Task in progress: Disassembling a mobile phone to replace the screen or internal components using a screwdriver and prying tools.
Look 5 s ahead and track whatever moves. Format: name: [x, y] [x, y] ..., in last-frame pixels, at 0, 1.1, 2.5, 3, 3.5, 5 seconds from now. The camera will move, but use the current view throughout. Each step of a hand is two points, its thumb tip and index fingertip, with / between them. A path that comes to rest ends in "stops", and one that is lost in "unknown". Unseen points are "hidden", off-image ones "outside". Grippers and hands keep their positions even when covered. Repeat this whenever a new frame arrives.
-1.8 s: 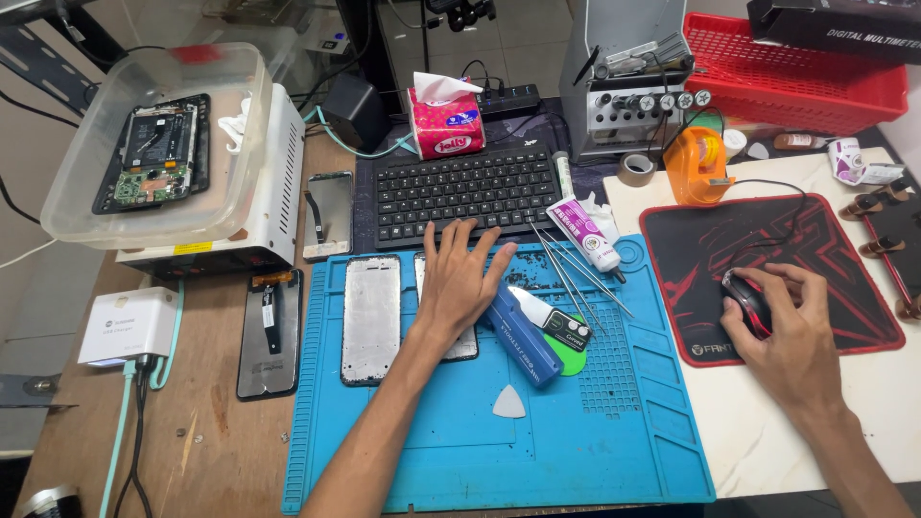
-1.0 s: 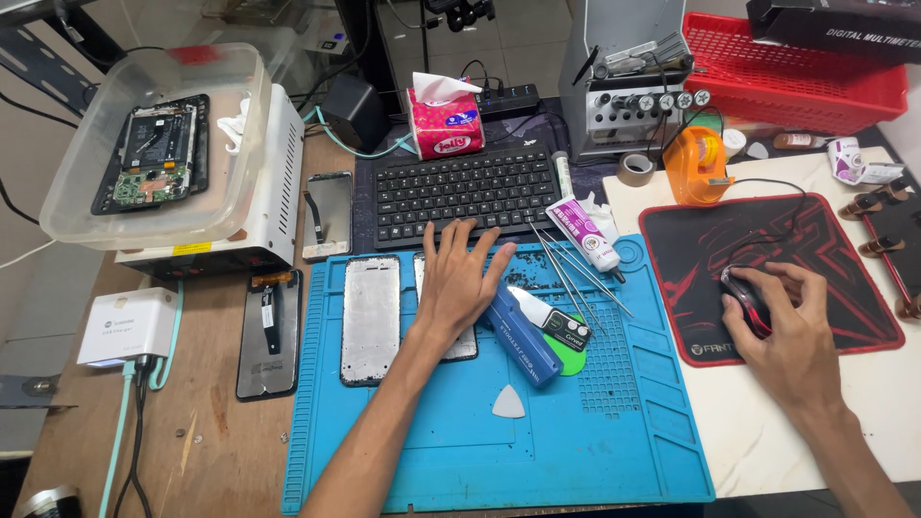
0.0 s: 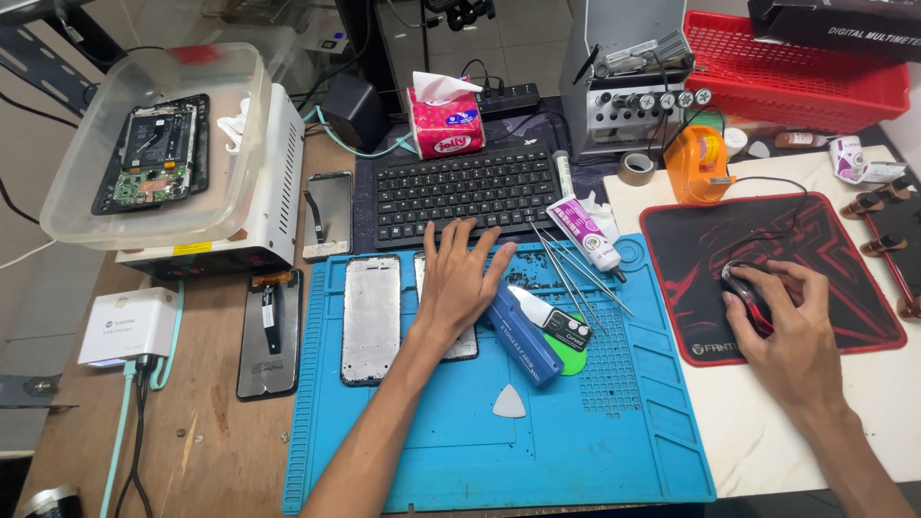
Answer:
left hand: [509, 250]/[498, 230] [529, 246]/[504, 211] [546, 207]/[512, 176] [541, 221]/[512, 190] [520, 257]/[501, 230] [515, 260]/[503, 230]

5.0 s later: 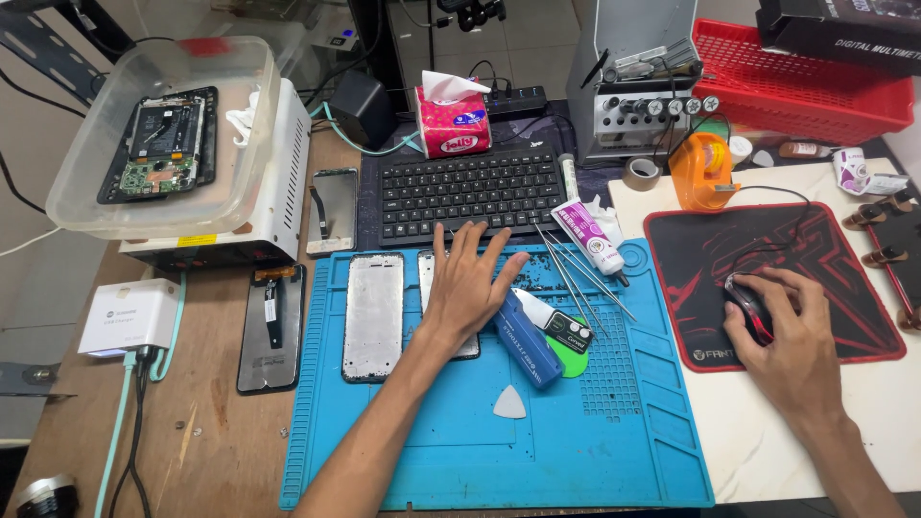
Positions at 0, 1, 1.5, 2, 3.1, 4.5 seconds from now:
left hand: [520, 261]/[508, 231] [520, 261]/[508, 231] [520, 260]/[509, 232] [521, 259]/[508, 233] [490, 245]/[490, 243] [566, 306]/[564, 274]
right hand: [733, 310]/[741, 281] [731, 313]/[745, 279] [732, 312]/[744, 277] [720, 306]/[746, 267] [488, 325]/[500, 276] [743, 302]/[774, 284]

